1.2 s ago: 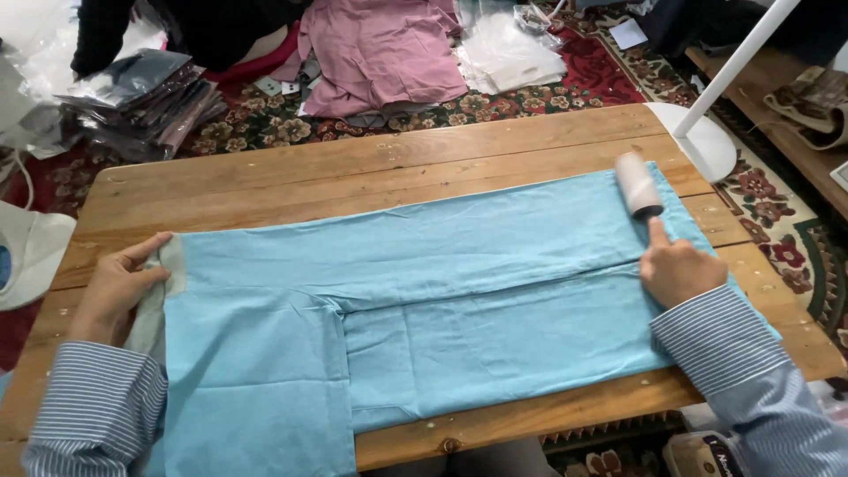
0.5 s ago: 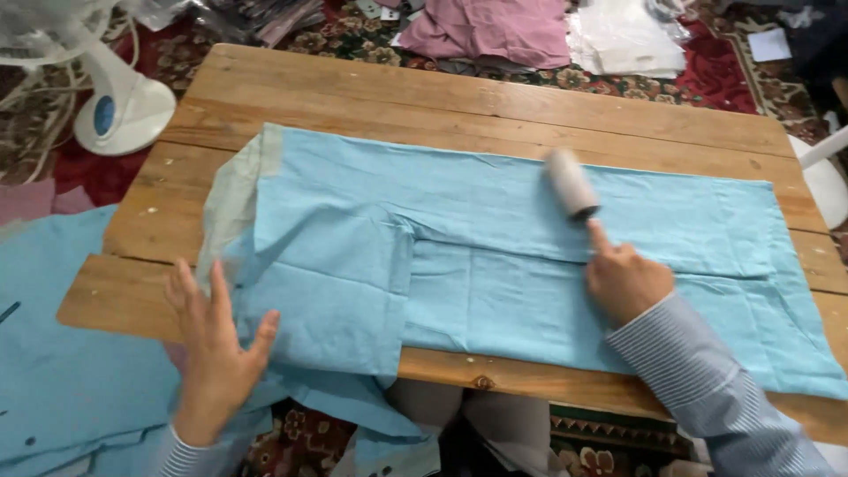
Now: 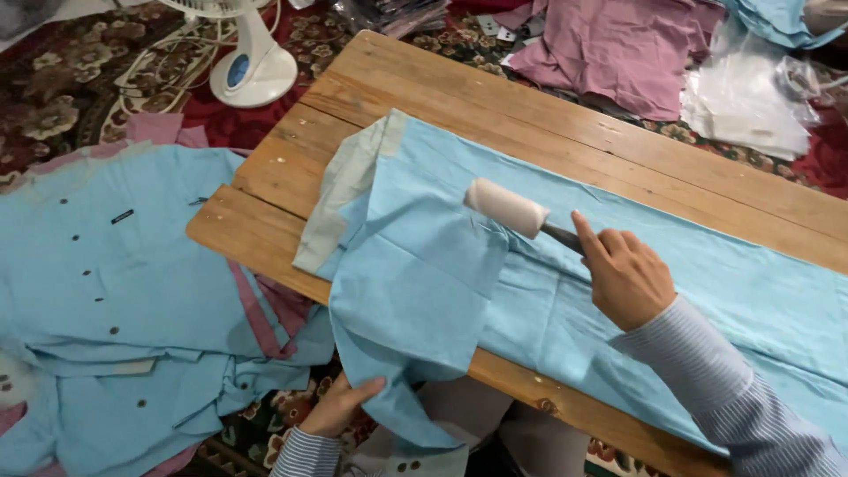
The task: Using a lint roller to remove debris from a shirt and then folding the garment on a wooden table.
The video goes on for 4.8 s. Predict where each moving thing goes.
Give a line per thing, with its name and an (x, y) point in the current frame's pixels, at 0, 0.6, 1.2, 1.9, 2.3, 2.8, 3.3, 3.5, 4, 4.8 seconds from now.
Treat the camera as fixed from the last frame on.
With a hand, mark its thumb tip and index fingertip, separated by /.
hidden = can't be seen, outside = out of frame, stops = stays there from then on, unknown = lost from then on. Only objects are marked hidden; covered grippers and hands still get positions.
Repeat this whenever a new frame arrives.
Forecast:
lint roller with dark handle: (522, 215) (428, 202) (440, 180) (456, 284) (409, 263) (459, 187) (601, 147) (589, 145) (540, 168) (462, 253)
left hand: (377, 377)/(376, 352) (395, 450)/(417, 403) (376, 452)/(388, 410) (379, 451)/(392, 431) (388, 451)/(400, 425) (373, 369)/(385, 335) (436, 235)/(413, 157) (426, 248)/(450, 218) (435, 70)/(459, 61) (484, 56)/(541, 32)
right hand: (593, 256)/(580, 212) (500, 232)/(467, 206) (501, 229)/(479, 197) (547, 327)/(499, 284) (480, 268)/(460, 254) (525, 237)/(506, 206) (609, 206)/(608, 187) (601, 206)/(601, 186) (560, 241)/(560, 239) (515, 283)/(524, 282)

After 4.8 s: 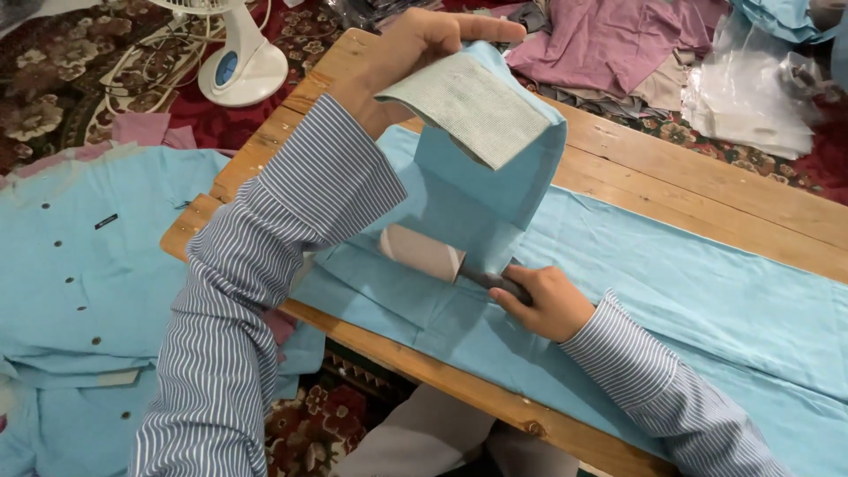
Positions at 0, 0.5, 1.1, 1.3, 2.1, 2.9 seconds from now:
lint roller with dark handle: (443, 261) (472, 216) (442, 286) (473, 231) (421, 288) (497, 236)
light blue shirt with grey collar and cuffs: (550, 298) (555, 312) (557, 314) (554, 313) (556, 300) (567, 311)
left hand: (453, 58)/(516, 31) (446, 8)/outside (457, 18)/outside (461, 52)/(490, 13) (461, 100)/(506, 69) (443, 82)/(482, 61)
right hand: (497, 294)/(507, 293) (524, 260)/(516, 273) (505, 305)/(499, 303) (522, 273)/(525, 263) (470, 319)/(496, 308) (534, 287)/(562, 284)

